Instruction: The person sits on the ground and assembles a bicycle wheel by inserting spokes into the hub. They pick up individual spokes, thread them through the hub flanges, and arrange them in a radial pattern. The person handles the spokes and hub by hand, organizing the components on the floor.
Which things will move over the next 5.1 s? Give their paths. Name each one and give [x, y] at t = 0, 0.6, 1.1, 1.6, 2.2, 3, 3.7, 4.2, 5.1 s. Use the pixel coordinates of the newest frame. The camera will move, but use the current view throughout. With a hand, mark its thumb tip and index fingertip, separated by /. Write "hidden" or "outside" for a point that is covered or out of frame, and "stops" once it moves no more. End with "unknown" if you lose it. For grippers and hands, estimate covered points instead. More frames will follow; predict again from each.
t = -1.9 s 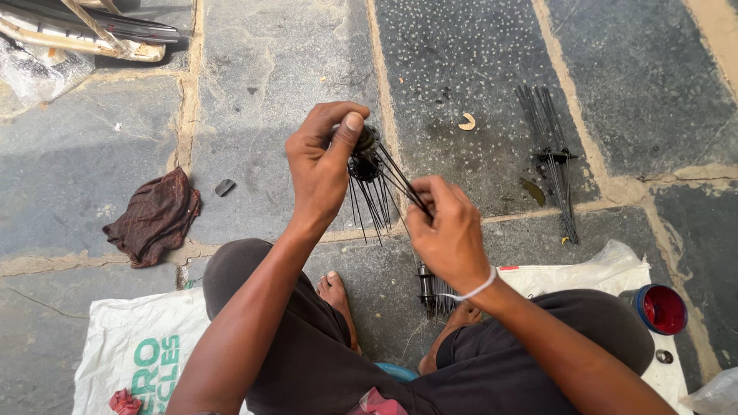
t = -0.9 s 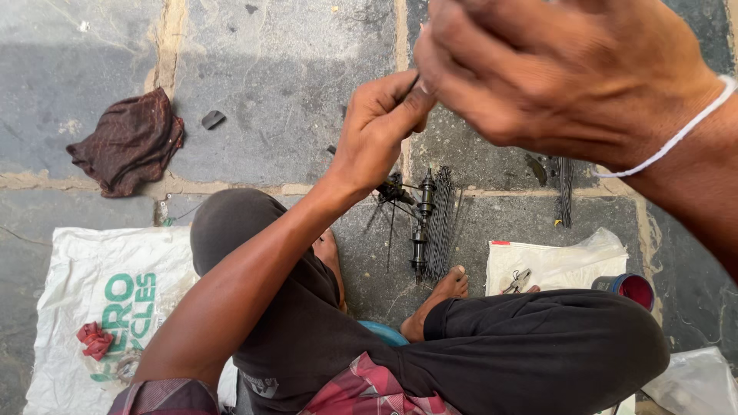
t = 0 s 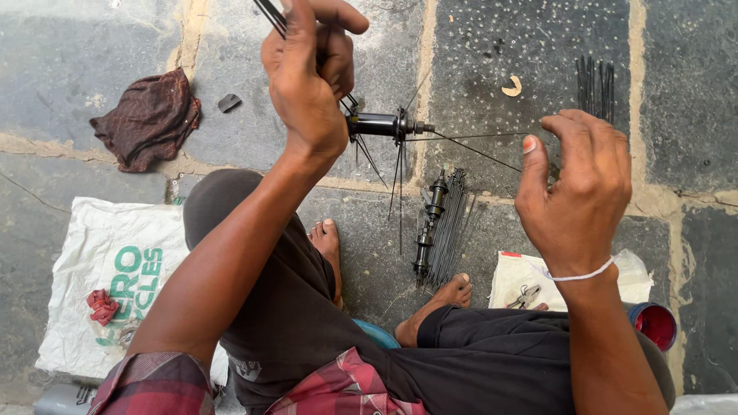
black bicycle hub with spokes: [378, 124] [355, 126] [347, 123] [372, 121] [355, 114] [401, 174] [384, 181] [386, 208] [381, 188]
left hand: [289, 13]/[358, 39] [317, 25]/[361, 47] [290, 11]/[339, 37] outside/[330, 34] [295, 4]/[317, 61] [344, 33]/[360, 93] [379, 60]/[385, 111] [465, 138]/[438, 148] [392, 66]/[418, 112]
right hand: [537, 145]/[549, 132] [542, 147]/[553, 137] [546, 147]/[554, 137] [493, 157]/[500, 147] [411, 181]/[412, 163] [461, 174]/[452, 168] [441, 182]/[428, 170] [473, 153]/[465, 124] [430, 193]/[424, 190]

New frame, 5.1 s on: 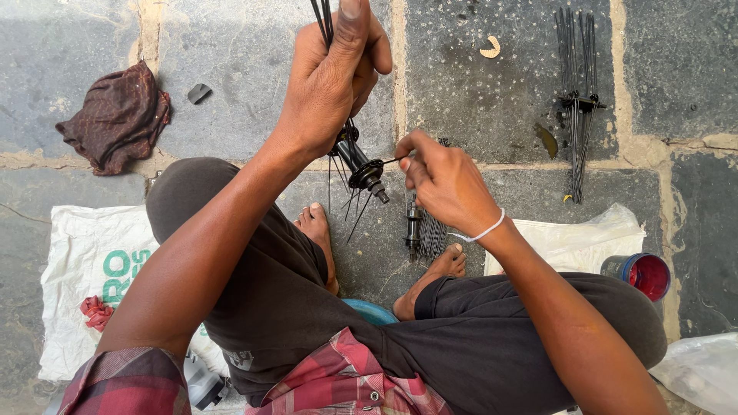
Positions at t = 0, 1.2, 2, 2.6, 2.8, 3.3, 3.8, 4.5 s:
black bicycle hub with spokes: [354, 158] [358, 149] [325, 122] [313, 136] [306, 144] [327, 153] [346, 181] [323, 168]
bunch of black spokes: hidden hidden hidden [592, 49] [628, 177] [457, 198] [428, 198] [639, 288]
left hand: [345, 19]/[382, 73] [317, 50]/[338, 102] [253, 28]/[292, 72] outside/[289, 54] outside/[288, 67] outside/[304, 76] outside/[334, 61] outside/[312, 73]
right hand: [407, 161]/[402, 159] [504, 147]/[506, 156] [440, 195]/[446, 200] [589, 37]/[587, 43] [566, 151]/[560, 133] [439, 185]/[437, 173] [397, 190]/[397, 176] [598, 275]/[598, 229]

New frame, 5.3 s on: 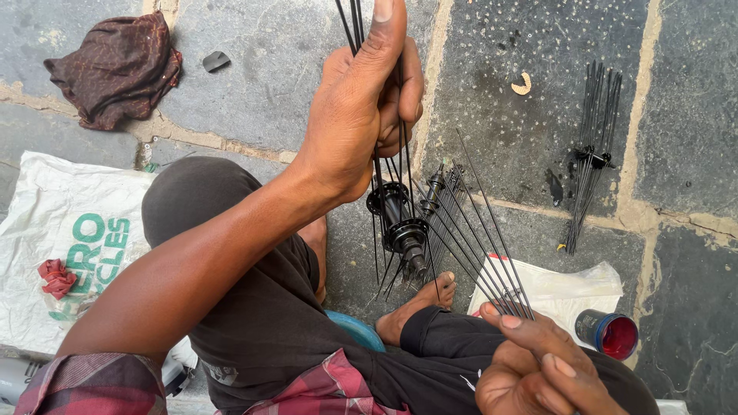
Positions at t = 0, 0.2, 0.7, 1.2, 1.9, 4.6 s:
black bicycle hub with spokes: [397, 217] [394, 217] [402, 216] [407, 222] [428, 217] hidden
bunch of black spokes: [517, 309] [501, 299] [513, 312] [489, 311] [511, 309] [651, 273]
left hand: [383, 8]/[402, 119] [379, 4]/[396, 115] outside/[391, 111] [379, 3]/[394, 118] outside/[389, 106] unknown
right hand: [508, 356]/[549, 344] [478, 311]/[499, 300] [523, 352]/[550, 341] [475, 311]/[490, 293] [532, 357]/[556, 336] outside/[724, 299]

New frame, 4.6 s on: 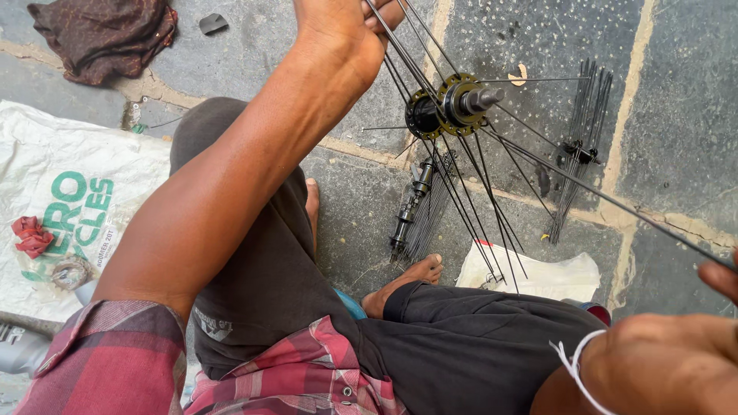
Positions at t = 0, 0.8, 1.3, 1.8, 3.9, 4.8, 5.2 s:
black bicycle hub with spokes: hidden hidden hidden [455, 109] [370, 87] [411, 91] [413, 92]
bunch of black spokes: [657, 226] [600, 243] [585, 230] [568, 221] hidden hidden hidden
bunch of black spokes: hidden hidden hidden hidden hidden [538, 220] [524, 209]
right hand: outside/[718, 245] [713, 337]/[706, 250] [667, 280]/[688, 214] [651, 254]/[696, 202] [465, 182]/[462, 187] [514, 177]/[547, 190] [502, 175]/[533, 187]

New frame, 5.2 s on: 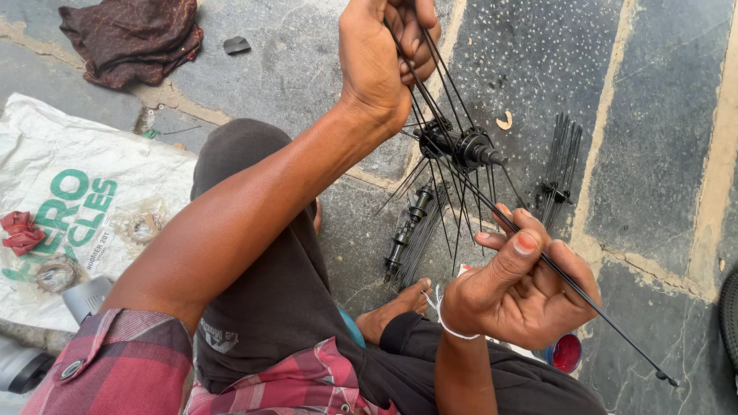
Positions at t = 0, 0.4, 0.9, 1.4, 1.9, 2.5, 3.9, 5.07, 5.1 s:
black bicycle hub with spokes: [453, 144] [454, 145] [454, 150] [453, 166] [449, 175] [425, 172] [414, 181] [414, 196] [413, 196]
bunch of black spokes: [553, 266] [554, 265] [557, 262] [581, 238] [525, 209] hidden hidden hidden hidden
bunch of black spokes: hidden hidden hidden hidden hidden hidden [630, 358] [528, 316] [525, 313]
left hand: outside/[422, 25] outside/[420, 28] outside/[422, 30] outside/[423, 44] [410, 4]/[433, 60] [409, 26]/[423, 72] outside/[431, 73] outside/[442, 93] outside/[442, 94]
right hand: [538, 234]/[561, 247] [534, 233]/[557, 242] [487, 200]/[520, 183] [494, 198]/[531, 171] [544, 200]/[557, 194] [469, 218]/[464, 216] [669, 395]/[645, 342] [552, 345]/[551, 306] [547, 341]/[547, 302]

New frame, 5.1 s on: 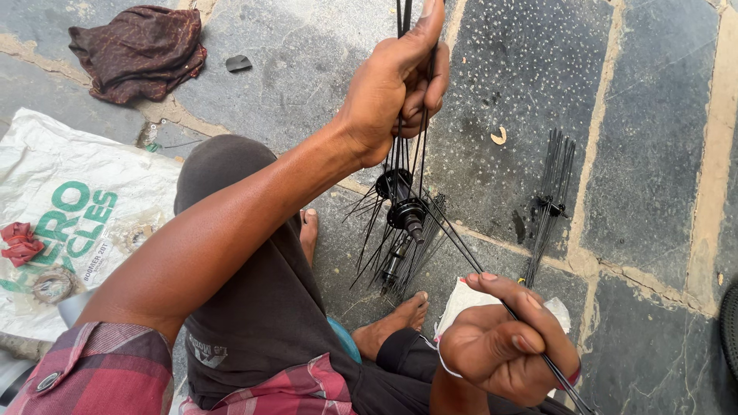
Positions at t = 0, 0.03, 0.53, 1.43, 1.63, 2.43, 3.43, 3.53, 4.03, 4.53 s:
black bicycle hub with spokes: [401, 199] [400, 200] [402, 197] [407, 194] [406, 192] [410, 197] [371, 162] [373, 162] [378, 173] [410, 204]
bunch of black spokes: [510, 311] [507, 309] [526, 314] [501, 310] [497, 285] hidden hidden hidden hidden hidden
bunch of black spokes: hidden hidden hidden hidden hidden hidden hidden hidden [427, 248] [625, 293]
left hand: [425, 9]/[425, 103] [427, 9]/[425, 104] [418, 12]/[422, 102] [412, 6]/[420, 90] [409, 4]/[419, 87] [416, 12]/[427, 94] [372, 53]/[384, 89] [374, 52]/[382, 88] [381, 42]/[388, 88] [415, 14]/[413, 90]
right hand: [531, 338]/[533, 302] [527, 334]/[528, 299] [501, 278]/[508, 256] [499, 301]/[512, 275] [456, 239]/[474, 206] [408, 223]/[414, 204] [416, 241]/[423, 251] [410, 239]/[416, 247] [431, 239]/[430, 246] [655, 293]/[632, 279]

